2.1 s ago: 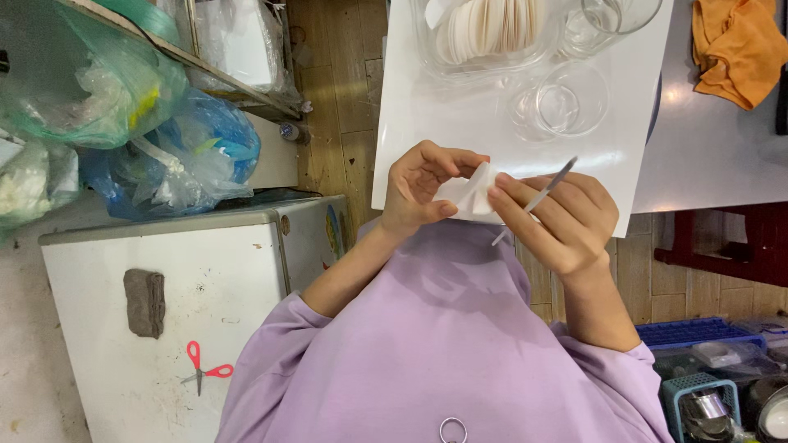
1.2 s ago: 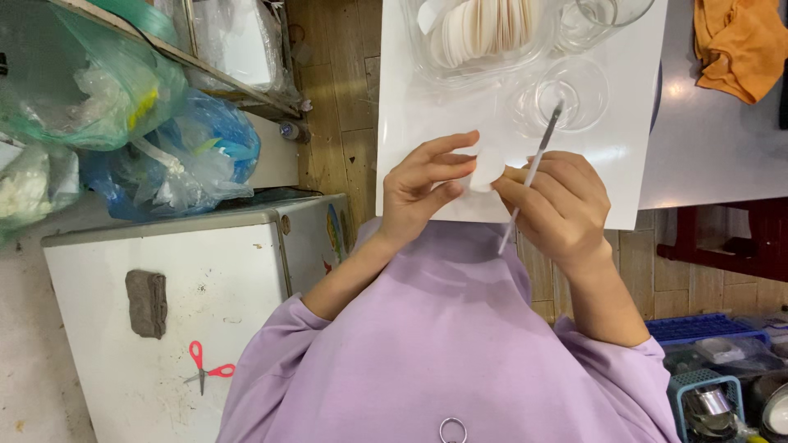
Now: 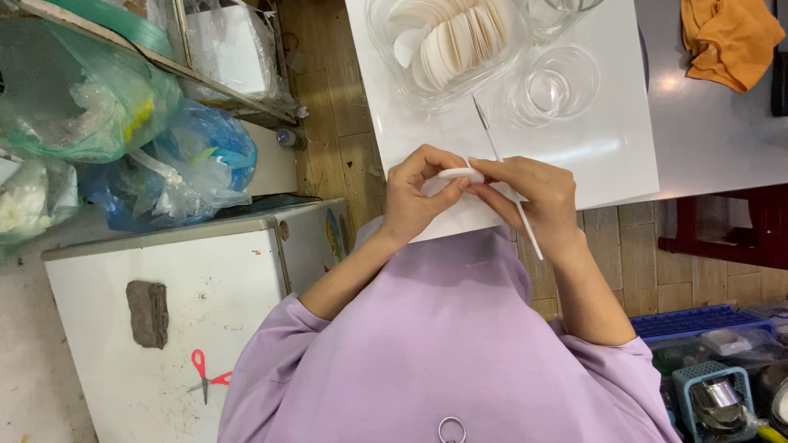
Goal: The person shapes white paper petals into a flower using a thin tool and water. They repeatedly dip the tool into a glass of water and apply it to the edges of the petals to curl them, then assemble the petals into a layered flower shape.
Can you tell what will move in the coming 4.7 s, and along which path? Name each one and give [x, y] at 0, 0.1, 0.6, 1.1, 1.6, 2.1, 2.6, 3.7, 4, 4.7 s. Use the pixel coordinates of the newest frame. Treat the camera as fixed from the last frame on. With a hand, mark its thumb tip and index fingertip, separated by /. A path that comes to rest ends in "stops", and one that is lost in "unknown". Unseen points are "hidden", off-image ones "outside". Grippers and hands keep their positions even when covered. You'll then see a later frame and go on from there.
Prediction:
thin white paintbrush: [508, 180] [517, 174] [702, 96] [653, 142] [591, 201] [579, 233] [517, 182] [522, 167] [519, 189] [524, 161]
small layered bunch of white paper petals: [457, 177] [458, 172] [461, 182] [458, 181] [450, 190] [447, 179] [475, 210] [485, 181] [478, 187] [467, 166]
single white paper petal: [405, 47] [405, 47] [405, 47] [405, 47] [405, 47] [405, 47] [405, 47] [437, 115] [451, 131] [462, 147]
left hand: [466, 179]/[459, 167] [464, 176]/[457, 162] [456, 181]/[462, 163] [446, 176]/[451, 160] [440, 181]/[448, 161] [436, 172]/[443, 153] [464, 190]/[476, 177] [421, 120]/[415, 110] [436, 130]/[436, 117] [446, 157]/[434, 165]
right hand: [471, 185]/[476, 157] [473, 179]/[480, 161] [616, 76]/[603, 62] unknown

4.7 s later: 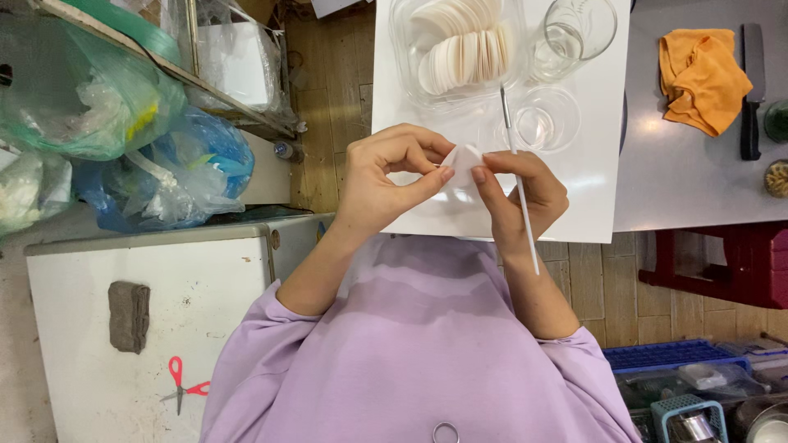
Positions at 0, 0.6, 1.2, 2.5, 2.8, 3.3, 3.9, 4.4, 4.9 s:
thin white paintbrush: [520, 181] [516, 182] [510, 185] [482, 185] [483, 181] [495, 181] [482, 210] [517, 228] [578, 230]
small layered bunch of white paper petals: [465, 181] [465, 180] [460, 175] [442, 197] [445, 197] [460, 196] [445, 227] [484, 238] [546, 244]
left hand: [447, 171]/[435, 177] [452, 174]/[440, 178] [444, 158]/[434, 143] [449, 222]/[451, 173] [450, 217]/[438, 176] [445, 218]/[447, 171] [433, 228]/[428, 203] [483, 266]/[483, 215] [554, 267]/[573, 220]
right hand: [477, 167]/[492, 158] [475, 163]/[488, 156] [469, 167]/[482, 164] [456, 193]/[465, 185] [459, 194]/[466, 186] [470, 194]/[481, 189] [460, 221]/[466, 214] [497, 234]/[504, 227] [556, 238]/[559, 231]

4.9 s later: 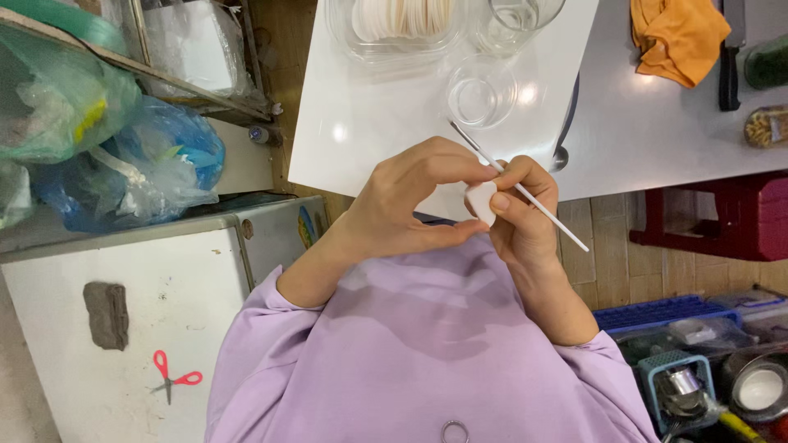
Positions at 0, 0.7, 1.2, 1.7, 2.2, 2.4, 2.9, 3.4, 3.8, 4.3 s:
thin white paintbrush: [518, 186] [602, 151] [589, 154] [595, 149] [577, 151] [572, 148] stops
small layered bunch of white paper petals: [481, 202] [545, 151] [551, 172] [547, 161] [531, 159] [530, 159] [520, 164] [523, 160] [530, 139] [529, 138]
left hand: [485, 223]/[488, 169] [547, 166]/[543, 126] [552, 198]/[556, 141] [548, 193]/[558, 139] [536, 189]/[536, 134] [529, 184]/[536, 139] [540, 192]/[543, 136] [534, 190]/[537, 132] [511, 150]/[530, 130] [515, 147]/[531, 129]
right hand: [497, 196]/[502, 189] [548, 157]/[570, 144] [582, 199]/[573, 159] [561, 169]/[576, 149] [547, 173]/[561, 151] [552, 169]/[557, 152] [534, 176]/[551, 156] [541, 171]/[551, 152] [521, 163]/[552, 145] [514, 162]/[548, 144]

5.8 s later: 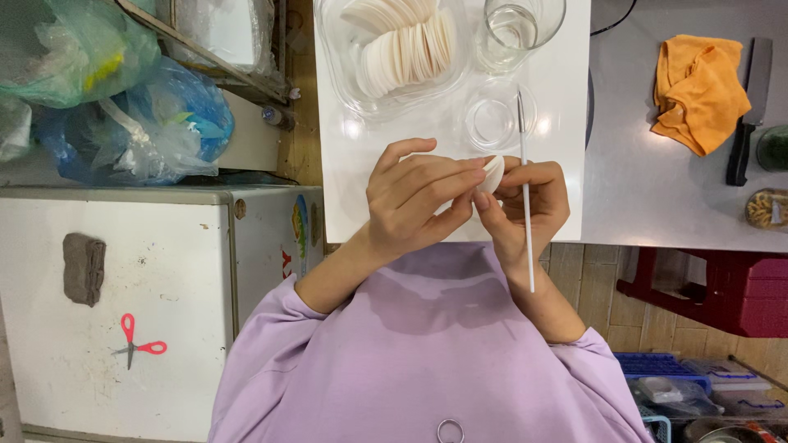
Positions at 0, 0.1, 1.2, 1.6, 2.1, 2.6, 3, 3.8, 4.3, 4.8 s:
thin white paintbrush: [526, 190] [526, 190] [530, 189] [524, 190] [515, 185] [511, 185] [508, 186] [498, 186] [518, 182] [521, 183]
small layered bunch of white paper petals: [490, 175] [490, 175] [488, 170] [485, 168] [477, 158] [476, 159] [473, 159] [462, 166] [469, 168] [472, 174]
left hand: [468, 179]/[475, 173] [467, 180]/[473, 173] [475, 171]/[480, 147] [473, 166]/[477, 144] [472, 156]/[470, 137] [467, 156]/[471, 141] [469, 154]/[466, 140] [464, 157]/[447, 154] [449, 185]/[458, 164] [466, 197]/[470, 173]
right hand: [479, 191]/[508, 177] [479, 192]/[509, 179] [473, 187]/[509, 178] [465, 185]/[503, 177] [461, 176]/[493, 172] [456, 175]/[491, 170] [453, 177]/[490, 171] [447, 178]/[482, 175] [472, 182]/[497, 173] [480, 187]/[502, 175]

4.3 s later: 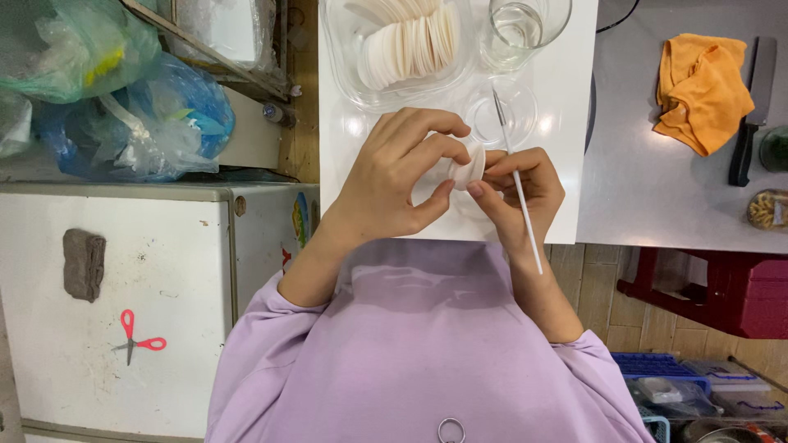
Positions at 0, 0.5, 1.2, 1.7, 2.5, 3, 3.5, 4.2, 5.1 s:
thin white paintbrush: [517, 180] [520, 181] [514, 185] [514, 183] [514, 182] [516, 183] [514, 183] [515, 177] [538, 178]
left hand: [447, 183]/[456, 161] [464, 194]/[468, 170] [455, 176]/[456, 168] [455, 173]/[457, 167] [454, 169]/[458, 168] [462, 169]/[459, 163] [453, 167]/[450, 162] [461, 169]/[470, 157] [470, 168]/[465, 172]
right hand: [471, 179]/[496, 170] [479, 184]/[501, 173] [465, 189]/[494, 177] [468, 188]/[496, 176] [467, 184]/[496, 172] [469, 184]/[498, 173] [463, 183]/[495, 174] [467, 175]/[492, 167] [488, 173]/[513, 171]

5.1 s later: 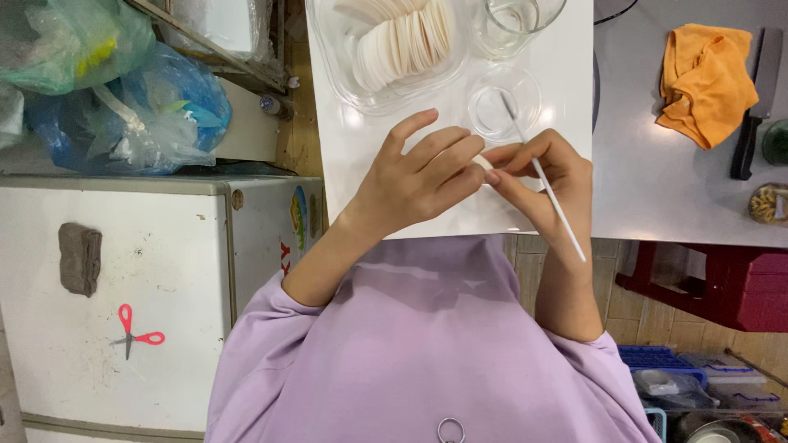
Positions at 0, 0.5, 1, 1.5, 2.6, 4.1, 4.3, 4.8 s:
thin white paintbrush: [543, 176] [518, 185] [514, 187] [513, 186] [513, 177] [523, 178] stops
small layered bunch of white paper petals: [481, 164] [478, 168] [460, 145] [459, 144] [459, 136] [475, 161] [461, 160] [461, 161]
left hand: [474, 164]/[469, 168] [471, 167]/[465, 177] [467, 169]/[456, 164] [463, 164]/[453, 159] [455, 155]/[442, 151] [464, 167]/[474, 156] [465, 172]/[459, 166] [464, 171]/[452, 162]
right hand: [493, 169]/[518, 168] [477, 176]/[500, 177] [470, 162]/[494, 180] [465, 162]/[493, 180] [464, 158]/[496, 175] [475, 166]/[507, 168] stops

